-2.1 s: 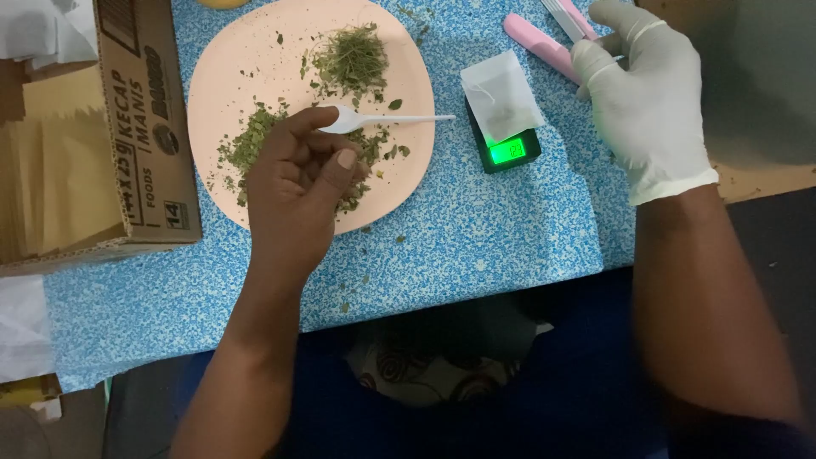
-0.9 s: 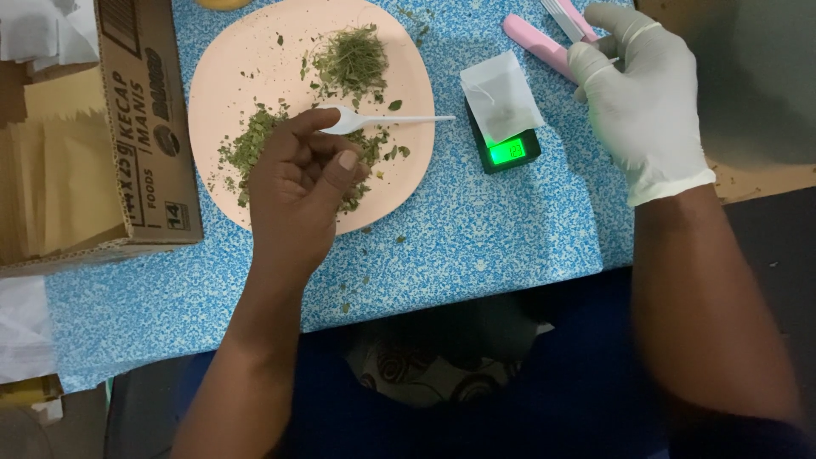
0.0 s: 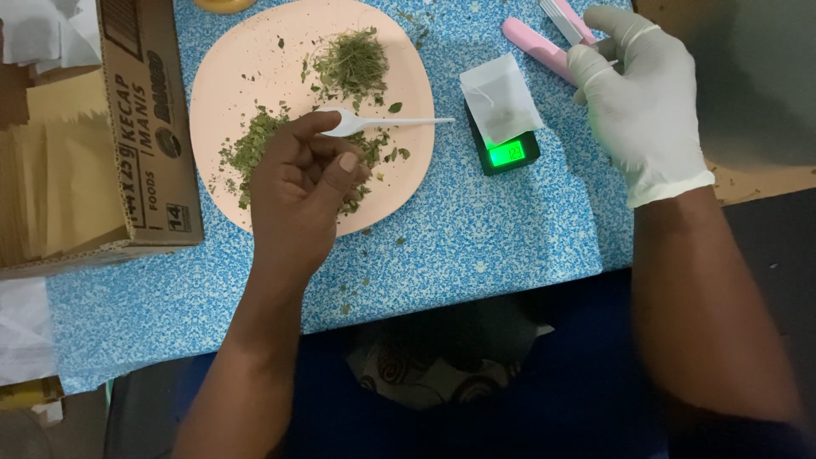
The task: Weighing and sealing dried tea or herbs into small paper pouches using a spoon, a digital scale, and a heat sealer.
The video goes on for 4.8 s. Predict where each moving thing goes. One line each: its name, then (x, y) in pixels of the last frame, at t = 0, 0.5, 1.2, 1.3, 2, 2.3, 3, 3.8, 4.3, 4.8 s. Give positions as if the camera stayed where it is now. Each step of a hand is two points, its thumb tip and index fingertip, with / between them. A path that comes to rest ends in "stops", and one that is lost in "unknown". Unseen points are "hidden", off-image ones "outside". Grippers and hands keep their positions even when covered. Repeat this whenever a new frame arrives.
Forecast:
white paper tea pouch: (501, 99) (501, 99) (501, 99) (501, 99) (498, 106) (497, 99) (212, 115) (176, 131) (191, 128) (199, 130)
white plastic spoon: (376, 122) (376, 122) (376, 122) (376, 122) (376, 122) (376, 122) (372, 122) (366, 122) (393, 82) (379, 87)
left hand: (347, 155)/(337, 121) (349, 157)/(339, 121) (351, 156)/(339, 122) (350, 156)/(340, 120) (322, 144)/(300, 103) (302, 139)/(280, 95) (221, 142)/(165, 75) (144, 121)/(166, 111) (161, 122)/(175, 108) (165, 124)/(181, 107)
right hand: (578, 43)/(577, 14) (581, 46)/(577, 13) (579, 45)/(574, 14) (581, 46)/(575, 14) (501, 54)/(476, 35) (509, 49)/(466, 27) (246, 80)/(194, 60) (365, 126)/(370, 104) (408, 78)/(416, 83) (436, 74)/(416, 89)

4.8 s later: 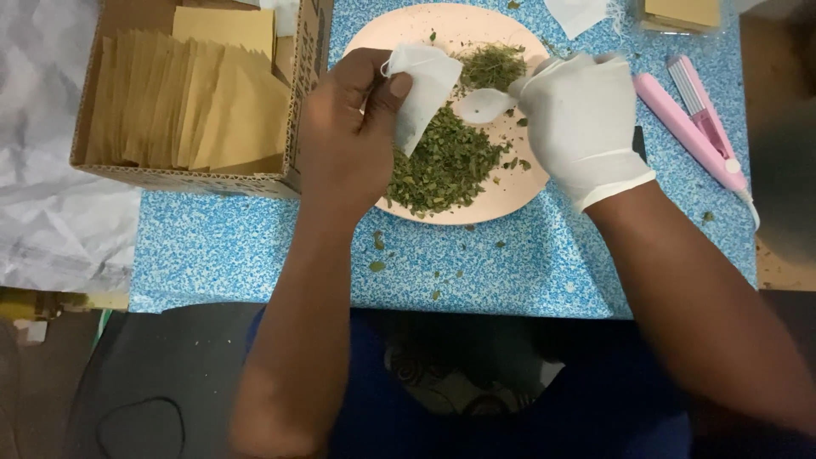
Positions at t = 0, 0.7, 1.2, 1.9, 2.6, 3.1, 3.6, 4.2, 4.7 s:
white paper tea pouch: (422, 92) (430, 96) (448, 121) (469, 146) (470, 122) (467, 122) (447, 90) (478, 98) (481, 119)
white plastic spoon: (513, 99) (520, 105) (571, 65) (547, 90) (506, 84) (536, 56) (512, 105) hidden hidden
left hand: (400, 78)/(405, 67) (406, 79)/(410, 74) (426, 103)/(418, 125) (452, 120)/(429, 153) (471, 148)/(472, 83) (469, 146)/(468, 105) (452, 114)/(424, 43) (476, 114)/(450, 47) (445, 101)/(460, 79)
right hand: (576, 102)/(550, 110) (538, 104)/(521, 95) (585, 69)/(576, 44) (586, 79)/(560, 66) (656, 81)/(604, 125) (628, 41)/(622, 85) (524, 102)/(518, 104) (494, 99)/(477, 91) (495, 113)/(482, 110)

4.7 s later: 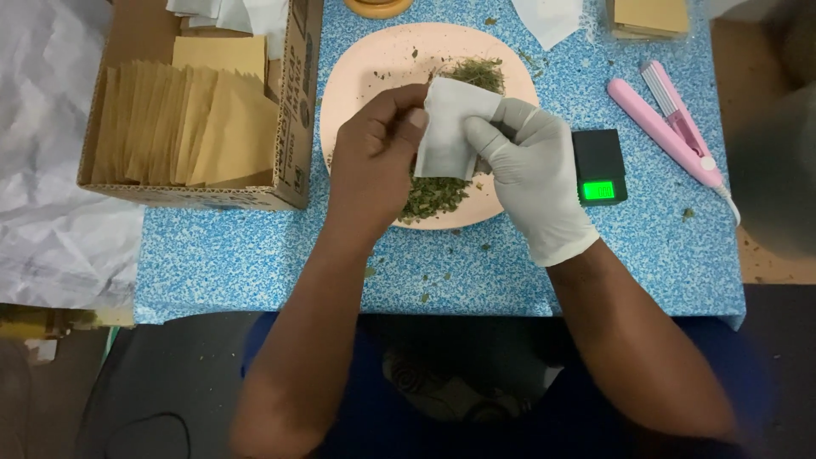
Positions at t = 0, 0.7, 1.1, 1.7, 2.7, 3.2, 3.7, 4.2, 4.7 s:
white paper tea pouch: (454, 128) (441, 142) (436, 148) (430, 149) (430, 149) (431, 149) (434, 151) (493, 174) (511, 170)
left hand: (418, 112)/(432, 91) (430, 125)/(434, 110) (433, 130)/(435, 115) (430, 130)/(427, 117) (429, 129)/(427, 115) (429, 129)/(428, 116) (433, 130)/(431, 119) (497, 159)/(493, 142) (508, 169)/(499, 142)
right hand: (468, 121)/(456, 119) (629, 110)/(617, 86) (632, 155)/(607, 123) (648, 176)/(603, 128) (684, 173)/(643, 137) (661, 182)/(629, 146) (664, 178)/(628, 143) (540, 188)/(541, 144) (544, 182)/(551, 130)

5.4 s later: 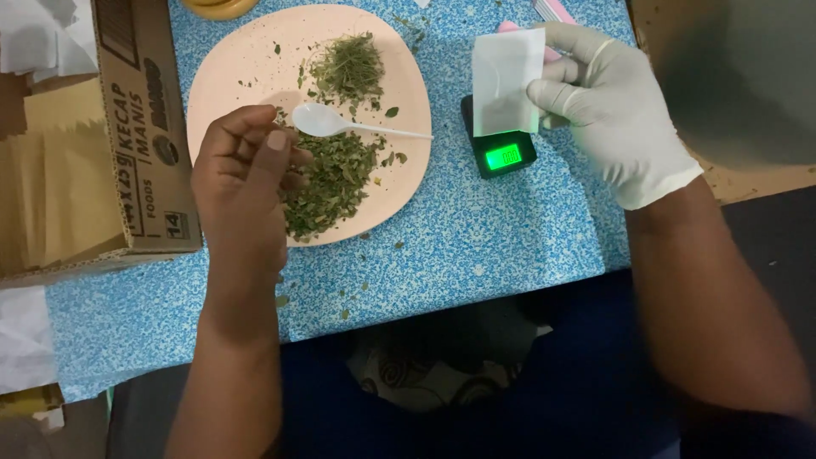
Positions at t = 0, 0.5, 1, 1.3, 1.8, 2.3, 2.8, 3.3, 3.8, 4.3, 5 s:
white paper tea pouch: (506, 83) (499, 99) stops
right hand: (530, 89)/(509, 30) (530, 97)/(503, 57) (551, 76)/(557, 29) (572, 53)/(556, 34) (572, 58)/(574, 19) (569, 55)/(568, 20) (565, 50)/(555, 23) (562, 50)/(555, 24) (548, 63)/(557, 19) (526, 63)/(542, 23) (541, 60)/(531, 24)

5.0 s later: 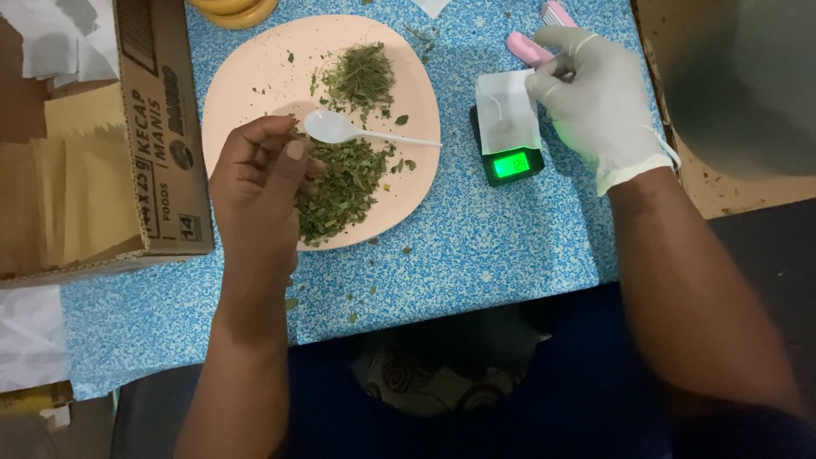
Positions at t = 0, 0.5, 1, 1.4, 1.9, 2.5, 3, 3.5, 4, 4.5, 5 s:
white paper tea pouch: (507, 112) (469, 125) (282, 158) (161, 140) (144, 142) (42, 155) (30, 155) (35, 154) (93, 147) (206, 148) (149, 142)
white plastic spoon: (366, 134) (366, 134) (359, 133) (353, 133) (372, 118) hidden hidden hidden (278, 109) (378, 125) hidden
left hand: (295, 144)/(291, 125) (303, 155)/(295, 125) (285, 162)/(275, 126) (149, 135)/(158, 132) (128, 139)/(150, 130) (25, 162)/(55, 141) (12, 159)/(47, 141) (16, 160)/(48, 131) (73, 151)/(96, 132) (180, 145)/(193, 133) (123, 143)/(133, 121)
right hand: (550, 72)/(541, 36) (513, 94)/(500, 51) (335, 129)/(313, 70) (350, 141)/(350, 114) (375, 125)/(387, 119) (262, 55)/(259, 75) (281, 66)/(295, 80) (221, 78)/(235, 73) (274, 100)/(262, 95) (382, 114)/(369, 114) (281, 87)/(275, 86)

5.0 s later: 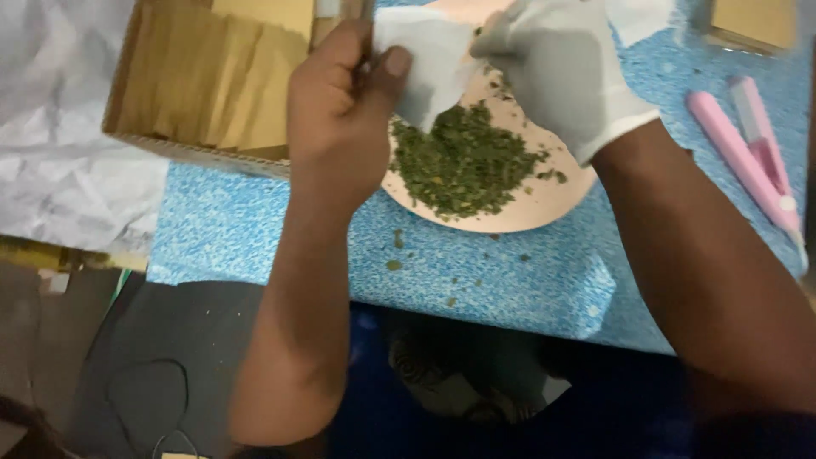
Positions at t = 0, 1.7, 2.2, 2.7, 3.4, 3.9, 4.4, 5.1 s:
white paper tea pouch: (425, 64) (481, 119) (518, 152) (514, 156) (512, 134) (500, 113) (482, 96) (554, 142)
white plastic spoon: hidden (590, 30) (596, 46) (601, 58) (542, 92) outside (521, 118) hidden
left hand: (398, 54)/(409, 36) (458, 104)/(449, 128) (497, 132)/(470, 161) (497, 133)/(469, 163) (523, 163)/(516, 112) (510, 149)/(501, 96) (432, 62)/(472, 62) (550, 148)/(543, 108)
right hand: (485, 54)/(480, 51) outside (690, 65)/(668, 39) (788, 214)/(800, 6) (648, 32)/(648, 96) outside/(749, 25) (530, 122)/(531, 116) (578, 143)/(568, 130)

